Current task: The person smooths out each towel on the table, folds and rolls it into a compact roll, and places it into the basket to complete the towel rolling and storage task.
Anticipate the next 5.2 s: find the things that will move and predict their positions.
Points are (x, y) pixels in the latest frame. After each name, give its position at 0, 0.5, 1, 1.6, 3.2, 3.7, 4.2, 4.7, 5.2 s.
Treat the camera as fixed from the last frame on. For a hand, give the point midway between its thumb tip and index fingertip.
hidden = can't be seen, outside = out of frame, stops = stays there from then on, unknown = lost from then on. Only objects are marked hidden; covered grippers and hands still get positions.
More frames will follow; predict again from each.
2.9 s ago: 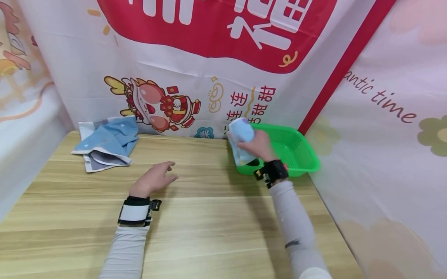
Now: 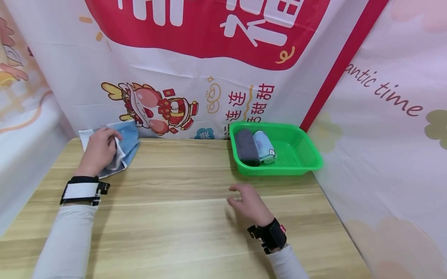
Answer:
blue towel with stars, cartoon animals and white back: (119, 147) (134, 160) (152, 181) (181, 186) (190, 219) (187, 219) (186, 218) (189, 218) (191, 218)
left hand: (116, 141) (178, 182) unknown
right hand: (225, 194) (219, 200) (205, 206) (238, 192) (261, 204) (251, 197) (250, 203) (246, 204) (253, 184)

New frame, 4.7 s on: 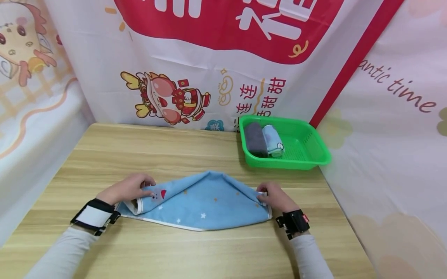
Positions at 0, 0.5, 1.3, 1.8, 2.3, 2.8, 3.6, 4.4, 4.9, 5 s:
blue towel with stars, cartoon animals and white back: (199, 202) (202, 202) (200, 192) (196, 191) (200, 192) (197, 198) (200, 200) (199, 201) (201, 195) (203, 192)
left hand: (153, 189) (150, 190) (155, 179) (152, 180) (152, 184) (153, 175) (152, 166) (152, 168) (151, 158) (150, 156)
right hand: (254, 194) (261, 175) (263, 191) (252, 203) (263, 199) (249, 181) (247, 172) (250, 180) (254, 169) (257, 167)

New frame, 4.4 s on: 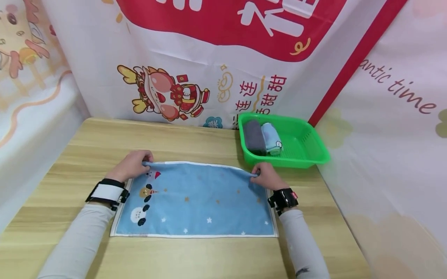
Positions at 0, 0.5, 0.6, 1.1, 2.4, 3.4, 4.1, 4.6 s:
blue towel with stars, cartoon animals and white back: (198, 199) (200, 193) (202, 190) (204, 182) (204, 192) (207, 188) (215, 184) (225, 184)
left hand: (150, 166) (149, 155) (148, 153) (142, 157) (139, 202) (161, 183) (170, 181) (178, 181)
right hand: (249, 178) (254, 167) (256, 165) (263, 165) (259, 208) (252, 192) (260, 185) (269, 187)

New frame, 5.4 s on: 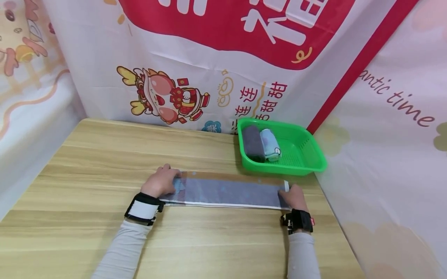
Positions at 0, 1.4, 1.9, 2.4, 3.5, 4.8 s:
blue towel with stars, cartoon animals and white back: (226, 190) (220, 192) (211, 190) (209, 191) (203, 180) (191, 188)
left hand: (175, 184) (177, 185) (179, 184) (200, 163) (186, 153) (160, 173)
right hand: (279, 192) (255, 164) (227, 156) (212, 158) (208, 162) (204, 183)

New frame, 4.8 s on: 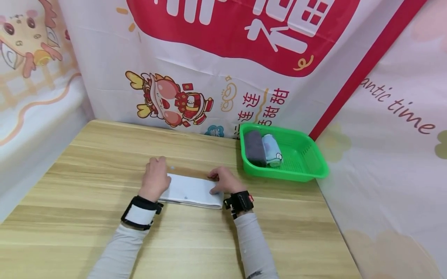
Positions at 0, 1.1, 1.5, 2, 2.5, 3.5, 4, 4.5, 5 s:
blue towel with stars, cartoon animals and white back: (193, 189) (194, 187) (197, 187) (200, 185) (199, 183) (201, 178) (201, 177) (203, 179) (200, 182)
left hand: (163, 174) (193, 176) (197, 177) (195, 195) (193, 207) (196, 189) (196, 185) stops
right hand: (205, 185) (199, 198) (196, 199) (204, 196) (203, 197) (201, 189) (204, 195) (204, 187) (207, 190)

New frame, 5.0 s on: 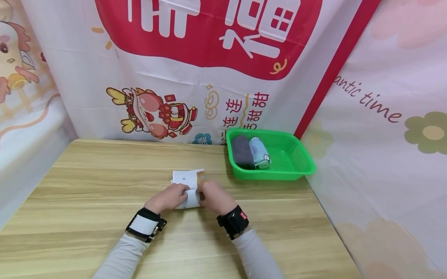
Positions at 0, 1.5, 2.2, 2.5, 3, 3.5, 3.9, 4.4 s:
blue towel with stars, cartoon animals and white back: (189, 191) (186, 194) (182, 198) (179, 192) (193, 179) (256, 136) (276, 140) (272, 151)
left hand: (186, 192) (187, 192) (185, 183) (176, 175) (168, 172) (165, 174) stops
right hand: (196, 198) (187, 195) (185, 195) (187, 196) (196, 183) (254, 144) (273, 145) (269, 157)

